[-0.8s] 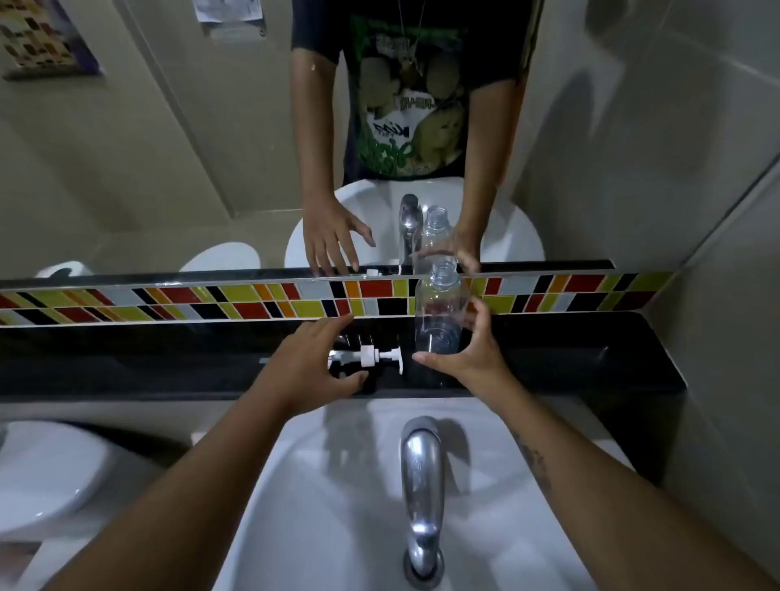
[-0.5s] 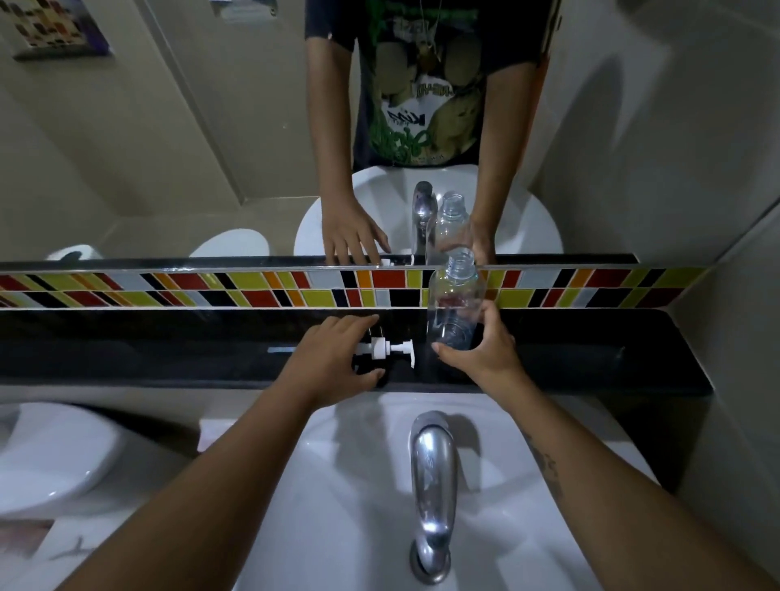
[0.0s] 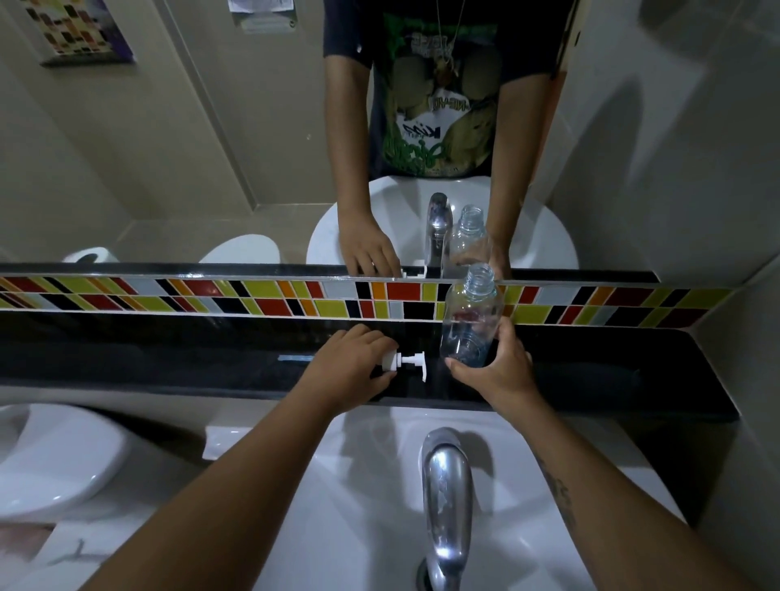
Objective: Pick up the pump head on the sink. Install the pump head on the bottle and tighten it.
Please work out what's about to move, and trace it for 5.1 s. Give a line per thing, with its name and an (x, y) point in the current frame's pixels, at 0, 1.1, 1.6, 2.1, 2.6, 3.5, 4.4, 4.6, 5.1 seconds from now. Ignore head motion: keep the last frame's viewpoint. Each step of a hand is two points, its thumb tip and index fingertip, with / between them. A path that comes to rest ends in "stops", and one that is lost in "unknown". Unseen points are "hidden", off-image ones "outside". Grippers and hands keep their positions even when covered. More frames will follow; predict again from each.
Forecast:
white pump head with dip tube: (391, 361) (359, 54) (412, 111) (454, 154) (484, 239) (484, 265) stops
left hand: (397, 370)/(398, 337) (374, 75)/(374, 73) (421, 126)/(424, 116) (459, 174)/(460, 163) (484, 254)/(487, 241) (481, 274)/(487, 246) (470, 279)/(469, 260) (494, 285)/(489, 262) (479, 281)/(473, 261)

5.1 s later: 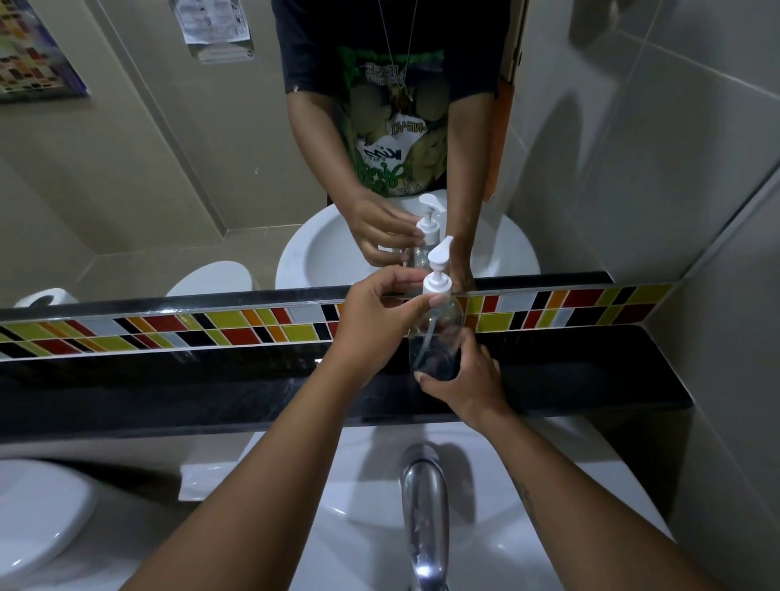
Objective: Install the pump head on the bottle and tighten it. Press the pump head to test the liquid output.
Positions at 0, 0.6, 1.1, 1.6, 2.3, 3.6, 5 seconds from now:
left hand: (436, 296)/(430, 277) (452, 298)/(438, 280) (459, 296)/(431, 279) (453, 292)/(432, 284) (451, 306)/(440, 290) (443, 379)/(421, 344) (424, 385)/(406, 350)
right hand: (415, 376)/(445, 335) (416, 375)/(443, 336) (414, 377)/(441, 338) (409, 372)/(443, 335) (407, 374)/(440, 333) (454, 273)/(426, 247) (439, 379)/(446, 347)

